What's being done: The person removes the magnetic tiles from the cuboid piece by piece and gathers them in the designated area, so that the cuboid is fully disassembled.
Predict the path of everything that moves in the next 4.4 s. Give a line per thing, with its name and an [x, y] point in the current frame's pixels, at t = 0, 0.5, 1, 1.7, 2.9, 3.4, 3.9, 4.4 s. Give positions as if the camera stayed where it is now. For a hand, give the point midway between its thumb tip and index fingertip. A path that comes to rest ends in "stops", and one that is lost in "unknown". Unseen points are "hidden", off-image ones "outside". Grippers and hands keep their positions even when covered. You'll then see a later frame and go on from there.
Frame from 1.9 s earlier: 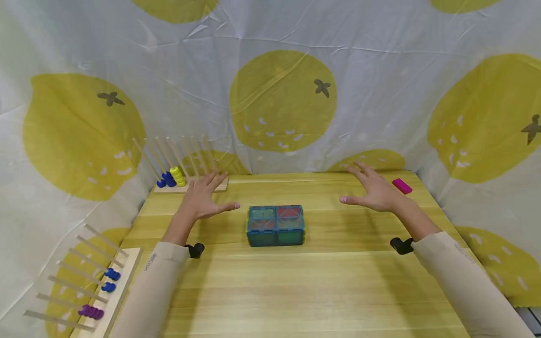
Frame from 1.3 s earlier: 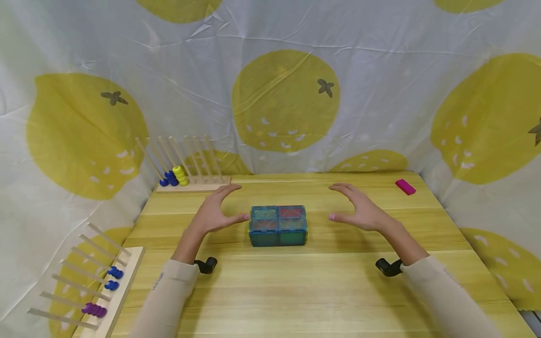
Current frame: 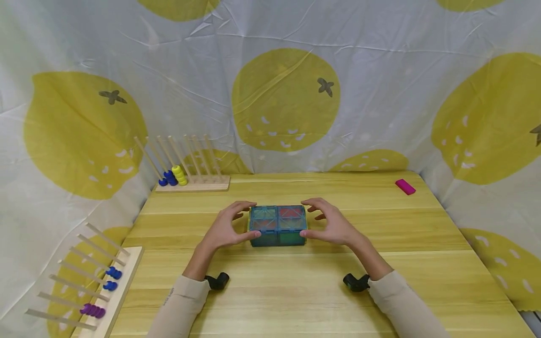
light blue patterned square tile: [292, 217] [292, 217] [291, 218] [292, 218] [301, 214] [323, 195] [322, 193] [318, 189]
right hand: [296, 218] [289, 217] [285, 219] [283, 221] [293, 217] [315, 196] [315, 196] [312, 192]

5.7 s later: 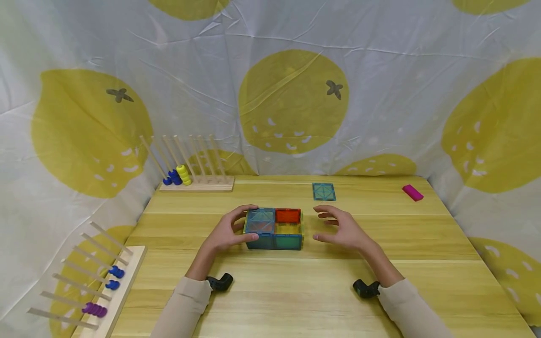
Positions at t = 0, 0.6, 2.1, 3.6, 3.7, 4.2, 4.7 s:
yellow square tile: [302, 228] [302, 228] [302, 228] [348, 205] [350, 204] [350, 196] [350, 193]
right hand: [309, 223] [301, 227] [296, 229] [342, 203] [344, 203] [346, 200] [347, 196]

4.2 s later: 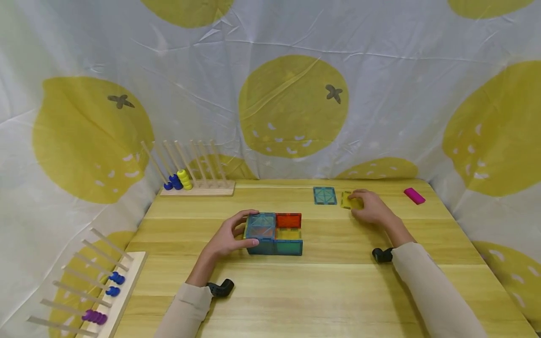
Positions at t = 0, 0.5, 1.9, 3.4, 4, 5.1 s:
teal square tile: [289, 247] [289, 247] [289, 247] [288, 243] [289, 243] [335, 221]
right hand: [347, 204] [348, 200] [296, 233] [275, 241] [281, 244] [331, 216]

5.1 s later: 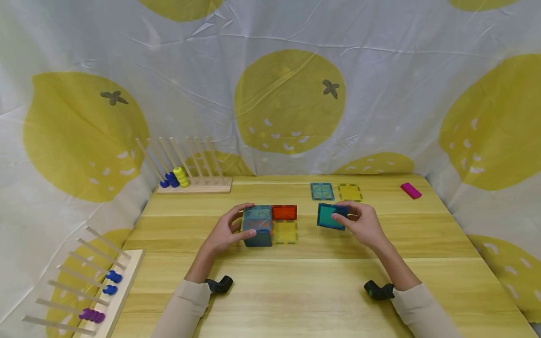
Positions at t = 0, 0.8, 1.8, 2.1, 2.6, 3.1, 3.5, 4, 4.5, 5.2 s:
teal square tile: [332, 217] [381, 194] stops
right hand: [328, 212] [380, 188] [380, 189] [380, 190] [379, 188] [346, 197] [311, 205] [289, 210] [281, 210] [272, 211]

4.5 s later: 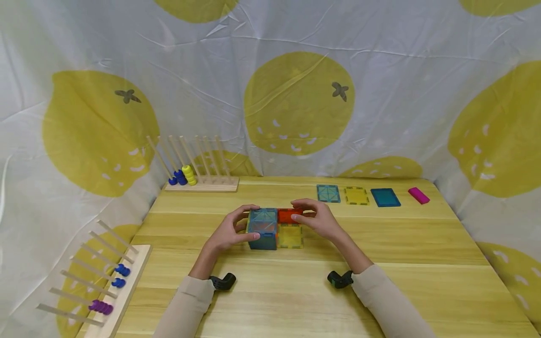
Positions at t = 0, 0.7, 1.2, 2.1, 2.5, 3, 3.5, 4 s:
red square tile: [290, 216] [290, 216] [290, 216] [307, 213] [325, 214] [331, 216] stops
right hand: [287, 210] [278, 211] [277, 211] [306, 201] [323, 203] [331, 209] [332, 210] [326, 209]

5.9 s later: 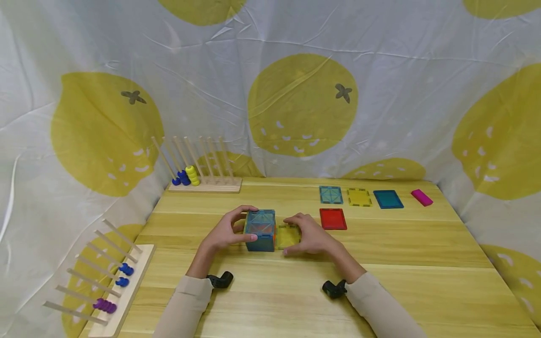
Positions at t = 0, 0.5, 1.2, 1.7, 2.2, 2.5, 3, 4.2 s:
yellow square tile: [289, 238] [289, 238] [293, 239] [318, 234] [347, 227] [358, 225] [366, 221] hidden
right hand: [277, 237] [276, 241] [284, 240] [306, 234] [336, 228] [348, 226] [357, 223] [331, 217]

